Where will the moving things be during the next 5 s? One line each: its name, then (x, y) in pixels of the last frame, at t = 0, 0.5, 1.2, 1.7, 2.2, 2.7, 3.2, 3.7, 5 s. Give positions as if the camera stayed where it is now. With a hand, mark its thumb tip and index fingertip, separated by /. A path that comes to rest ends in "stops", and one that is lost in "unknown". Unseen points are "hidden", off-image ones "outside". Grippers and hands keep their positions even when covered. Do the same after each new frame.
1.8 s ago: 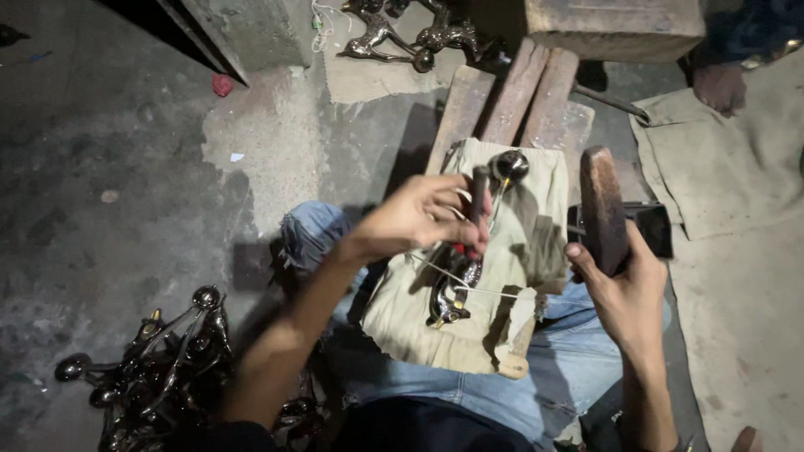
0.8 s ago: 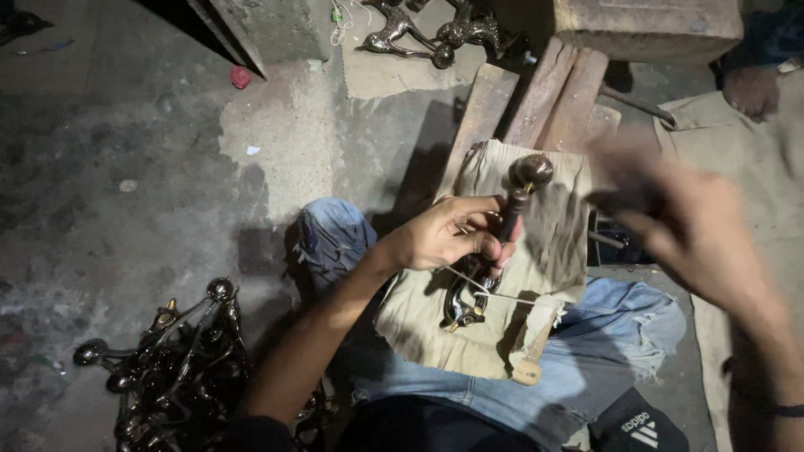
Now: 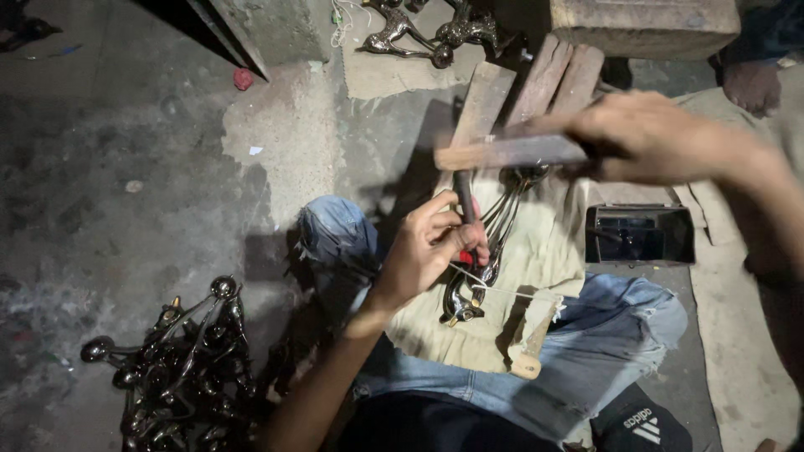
wooden mallet stick: (518, 152) (493, 138) (485, 113) (480, 139) (487, 113) (506, 158) (600, 158) (626, 159) (493, 93)
metal chisel: (469, 213) (453, 220) (449, 215) (452, 215) (452, 217) (465, 212) (511, 210) (523, 220) (463, 210)
left hand: (480, 230)/(479, 218) (467, 228)/(463, 221) (463, 222)/(456, 220) (465, 221)/(461, 217) (466, 225)/(461, 220) (475, 229)/(473, 215) (508, 240)/(520, 214) (512, 244)/(527, 231) (475, 222)/(471, 216)
right hand: (578, 151)/(520, 96) (548, 151)/(486, 98) (508, 133)/(470, 78) (540, 152)/(475, 102) (527, 127)/(494, 79) (548, 178)/(510, 130) (575, 201)/(594, 164) (602, 205)/(623, 156) (538, 149)/(511, 112)

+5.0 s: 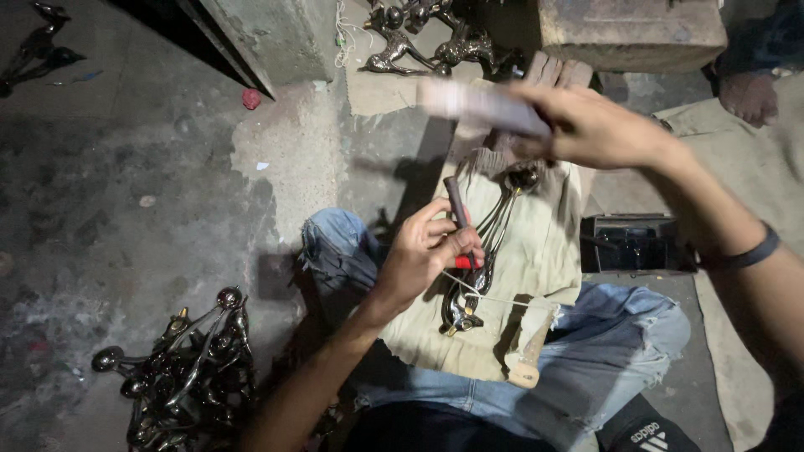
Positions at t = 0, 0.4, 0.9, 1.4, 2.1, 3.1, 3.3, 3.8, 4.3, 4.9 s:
wooden mallet stick: (490, 108) (488, 157) (492, 102) (485, 128) (568, 133) (629, 198) (639, 207) (595, 224) (595, 167) (509, 127)
metal chisel: (461, 220) (456, 226) (456, 219) (455, 218) (488, 217) (525, 225) (531, 234) (533, 240) (506, 213) (467, 206)
left hand: (472, 232)/(470, 226) (468, 234)/(465, 225) (469, 228)/(465, 220) (466, 228)/(462, 223) (491, 241)/(490, 231) (511, 246)/(528, 222) (511, 254)/(537, 229) (504, 245)/(539, 229) (500, 233)/(512, 219) (476, 224)/(474, 212)
right hand: (534, 161)/(507, 126) (529, 188)/(494, 139) (512, 152)/(509, 85) (533, 167)/(493, 117) (571, 191)/(557, 123) (593, 235)/(625, 187) (605, 240)/(640, 198) (600, 258)/(617, 199) (573, 206)/(594, 140) (522, 179)/(512, 118)

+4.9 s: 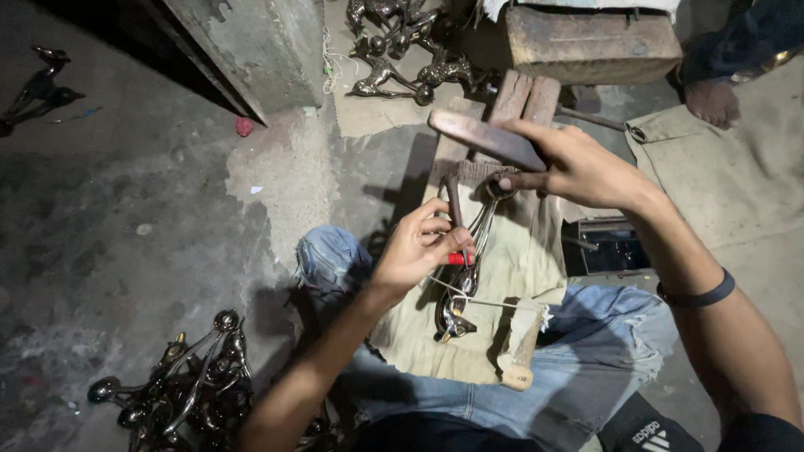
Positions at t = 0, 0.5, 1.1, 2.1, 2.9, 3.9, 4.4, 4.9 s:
wooden mallet stick: (490, 139) (496, 119) (587, 194) (581, 218) (505, 148) (543, 160) (519, 164) (558, 170)
metal chisel: (456, 217) (460, 221) (507, 224) (513, 232) (460, 212) (471, 214) (477, 214) (486, 215)
left hand: (465, 233)/(463, 222) (474, 238)/(469, 228) (497, 251)/(508, 233) (496, 253)/(514, 227) (470, 228)/(469, 217) (478, 231)/(475, 219) (481, 234)/(480, 218) (487, 235)/(490, 210)
right hand: (506, 188)/(492, 131) (512, 170)/(491, 111) (559, 236)/(577, 197) (564, 252)/(587, 195) (538, 179)/(503, 131) (535, 206)/(548, 166) (545, 191)/(525, 135) (566, 214)/(560, 156)

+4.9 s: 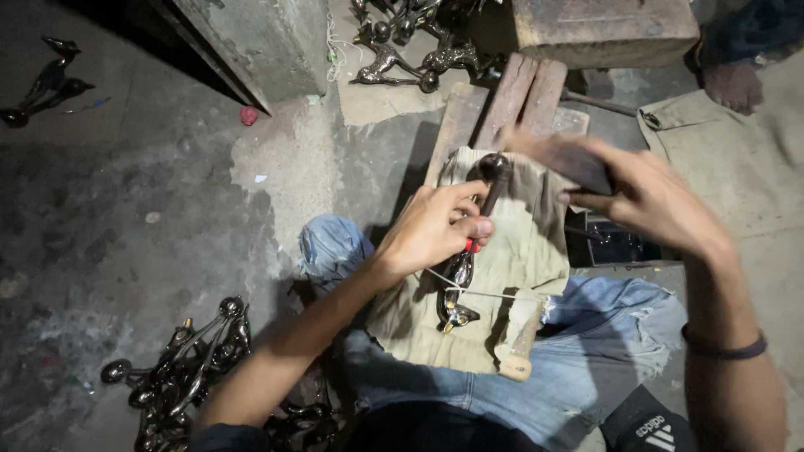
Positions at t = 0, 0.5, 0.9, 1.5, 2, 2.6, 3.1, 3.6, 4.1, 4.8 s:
wooden mallet stick: (563, 158) (575, 185) (573, 210) (582, 195) (543, 193) (578, 265) (518, 214) (512, 194) (504, 232) (553, 200)
metal chisel: (487, 205) (497, 205) (502, 209) (483, 204) (477, 209) (384, 238) (417, 247) (425, 221) (418, 246) (436, 242)
thin white string: (460, 290) (460, 290) (460, 290) (460, 290) (460, 290) (460, 290) (455, 274) (456, 261) (454, 273) (470, 238)
left hand: (488, 224)/(492, 199) (489, 228)/(497, 200) (490, 233)/(499, 202) (478, 229)/(485, 213) (476, 229)/(481, 215) (399, 247)/(397, 237) (470, 280)/(440, 225) (439, 237)/(430, 207) (457, 258)/(446, 227) (477, 260)/(451, 225)
right hand: (570, 203)/(565, 144) (565, 226)/(571, 169) (572, 241)/(578, 192) (561, 240)/(577, 201) (552, 236)/(552, 185) (533, 290)/(550, 256) (489, 259)/(509, 215) (476, 247)/(490, 196) (480, 279)/(487, 226) (511, 240)/(536, 205)

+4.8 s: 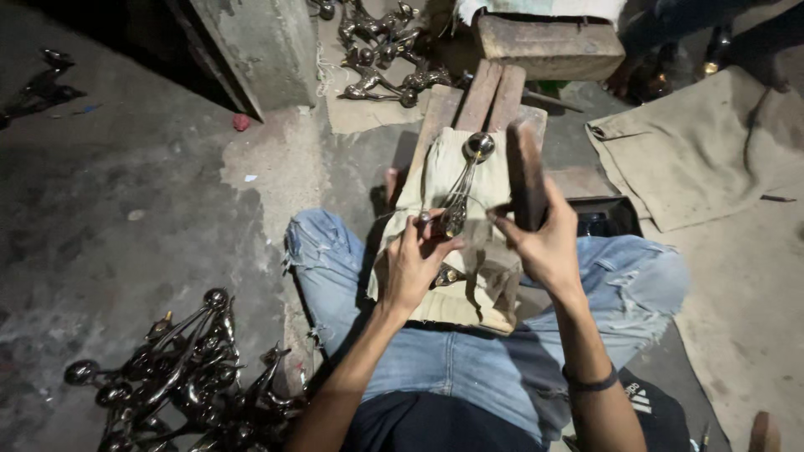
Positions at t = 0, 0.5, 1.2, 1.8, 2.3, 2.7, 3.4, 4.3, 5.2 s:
wooden mallet stick: (526, 178) (581, 220) (616, 276) (606, 232) (623, 189) (623, 189) (621, 202) (584, 224) (595, 204)
metal chisel: (422, 227) (379, 220) (466, 132) (542, 160) (546, 165) (545, 155) (536, 172) (531, 160) (539, 175)
left hand: (461, 242)/(436, 212) (409, 219)/(395, 219) (477, 155)/(477, 128) (507, 170)/(552, 143) (517, 175)/(561, 150) (513, 167)/(559, 137) (507, 178)/(552, 159) (511, 178)/(542, 153) (510, 188)/(545, 165)
right hand: (492, 216)/(512, 184) (539, 240)/(558, 228) (575, 277)/(598, 275) (570, 248)/(587, 234) (574, 219)/(611, 189) (576, 223)/(618, 182) (567, 227)/(619, 191) (550, 244)/(590, 221) (565, 225)/(601, 199)

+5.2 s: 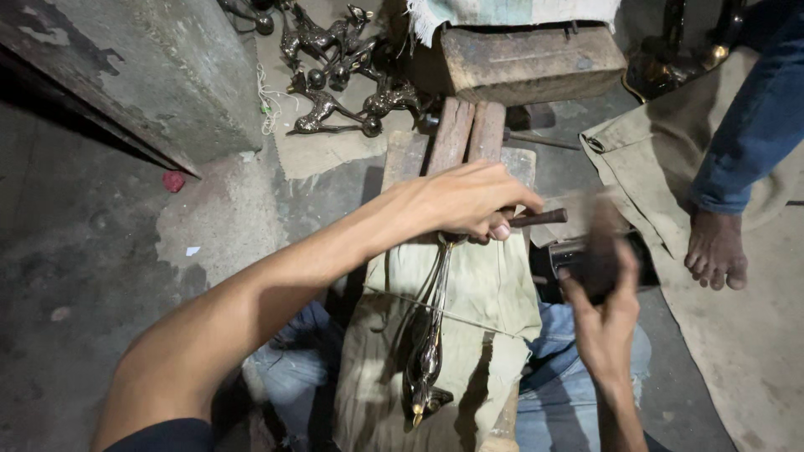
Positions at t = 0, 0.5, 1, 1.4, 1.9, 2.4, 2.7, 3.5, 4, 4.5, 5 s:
wooden mallet stick: (599, 249) (611, 219) (571, 188) (625, 177) (622, 291) (592, 217) (659, 228) (611, 302) (664, 235) (646, 184) (577, 153)
metal chisel: (530, 220) (519, 204) (504, 196) (490, 205) (497, 193) (524, 207) (527, 217) (520, 200) (531, 213) (524, 203) (491, 188)
left hand: (498, 237)/(536, 207) (485, 218)/(521, 192) (471, 211)/(502, 189) (474, 218)/(490, 195) (481, 210)/(502, 184) (502, 225)/(527, 193) (493, 225)/(540, 202) (494, 220)/(522, 185) (501, 228)/(540, 198) (496, 218)/(525, 190) (475, 202)/(490, 177)
right hand: (566, 276)/(605, 241) (599, 252)/(631, 202) (609, 232)/(606, 174) (618, 227)/(635, 186) (546, 283)/(566, 277) (586, 243)/(633, 197) (580, 255)/(637, 210) (543, 282)/(567, 267) (582, 252)/(598, 247) (585, 241)/(593, 221) (598, 201)/(595, 167)

